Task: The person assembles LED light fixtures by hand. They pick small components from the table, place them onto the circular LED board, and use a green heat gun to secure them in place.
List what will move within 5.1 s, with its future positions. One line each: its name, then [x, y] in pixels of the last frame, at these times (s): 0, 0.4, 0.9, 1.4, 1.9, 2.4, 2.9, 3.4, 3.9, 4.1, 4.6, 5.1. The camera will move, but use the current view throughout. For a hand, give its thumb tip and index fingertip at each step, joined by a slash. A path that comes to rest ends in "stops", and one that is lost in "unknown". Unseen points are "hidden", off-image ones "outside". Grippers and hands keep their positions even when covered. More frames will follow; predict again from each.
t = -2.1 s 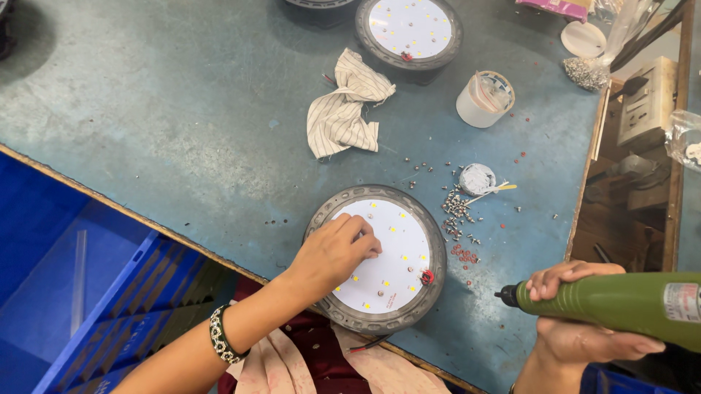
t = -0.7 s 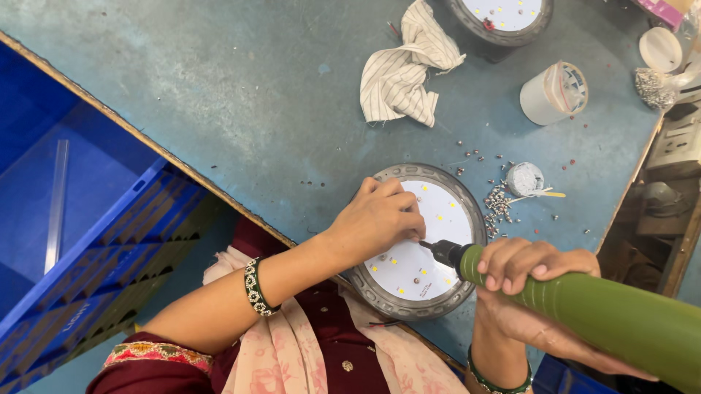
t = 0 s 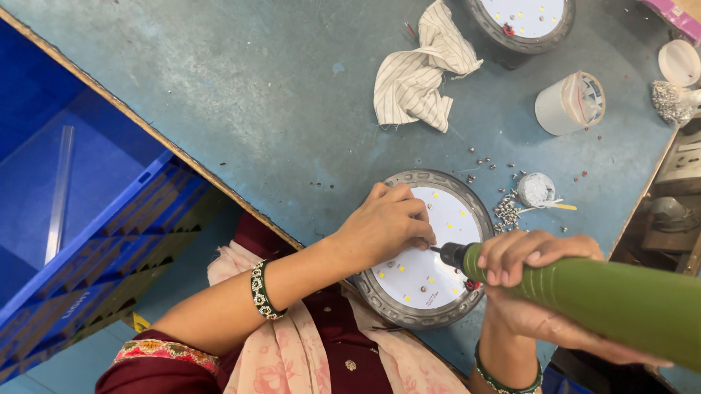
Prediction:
green electric screwdriver: [586, 298] [596, 303] [613, 331] [621, 338] [625, 338] [619, 339] [600, 310] [592, 291] stops
left hand: [421, 250]/[427, 245] [424, 252]/[427, 246] [417, 238]/[417, 228] [419, 248]/[421, 240] stops
right hand: [654, 382]/[532, 270] outside/[553, 286] outside/[586, 315] outside/[575, 313] outside/[574, 313] outside/[573, 314] [653, 386]/[548, 285] [657, 364]/[551, 276] [655, 362]/[544, 274] [656, 365]/[544, 268] [654, 363]/[540, 269] [652, 365]/[536, 269]

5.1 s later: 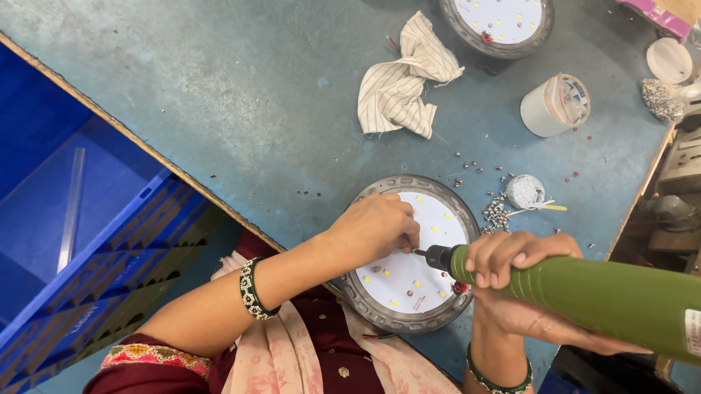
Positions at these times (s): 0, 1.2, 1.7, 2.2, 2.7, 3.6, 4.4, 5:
green electric screwdriver: [575, 291] [573, 285] [571, 275] [579, 259] [614, 270] [609, 304] [597, 304] [590, 300]
left hand: [405, 248]/[408, 247] [403, 246]/[410, 246] [405, 251]/[418, 243] [388, 200]/[381, 159] [379, 197]/[386, 171] [380, 202]/[387, 174] [407, 256]/[404, 251] [407, 262]/[411, 248]
right hand: [638, 372]/[518, 274] [636, 367]/[511, 267] [634, 352]/[503, 255] [630, 319]/[489, 239] outside/[555, 270] [659, 381]/[535, 283] [660, 384]/[531, 283] [640, 378]/[521, 276]

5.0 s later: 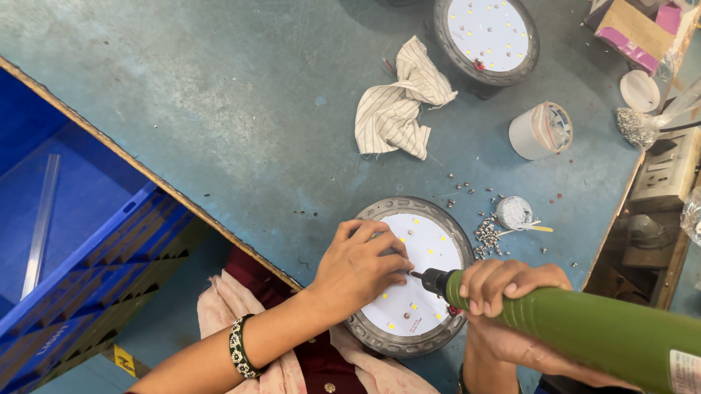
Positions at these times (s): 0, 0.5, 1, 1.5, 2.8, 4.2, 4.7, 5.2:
green electric screwdriver: [575, 322] [575, 317] [573, 315] [570, 335] [569, 248] [620, 382] [631, 368] [636, 373]
left hand: [402, 283]/[406, 269] [402, 283]/[406, 269] [402, 282]/[406, 268] [403, 284]/[409, 269] [404, 288]/[408, 270] [443, 181]/[447, 180] [440, 254]/[445, 249] [434, 259]/[444, 254]
right hand: outside/[512, 299] [625, 393]/[508, 295] [612, 385]/[506, 291] [541, 367]/[511, 303] [609, 285]/[499, 261] outside/[575, 344] outside/[573, 332] outside/[575, 331]

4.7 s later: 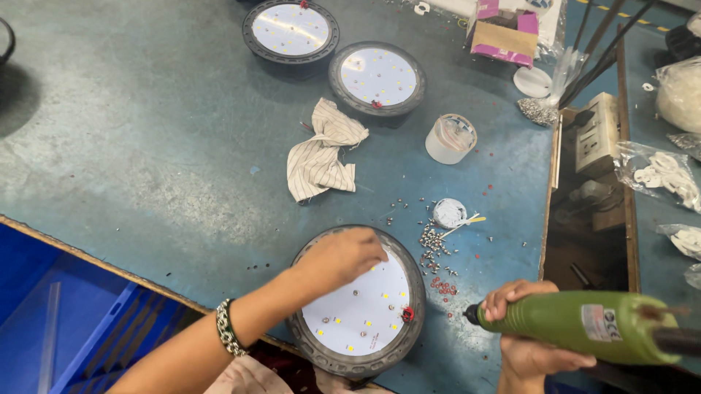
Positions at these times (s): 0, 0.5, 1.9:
green electric screwdriver: [564, 322] [566, 325] [506, 234]
right hand: [598, 371]/[515, 304] [598, 375]/[516, 303] [563, 269]/[456, 243]

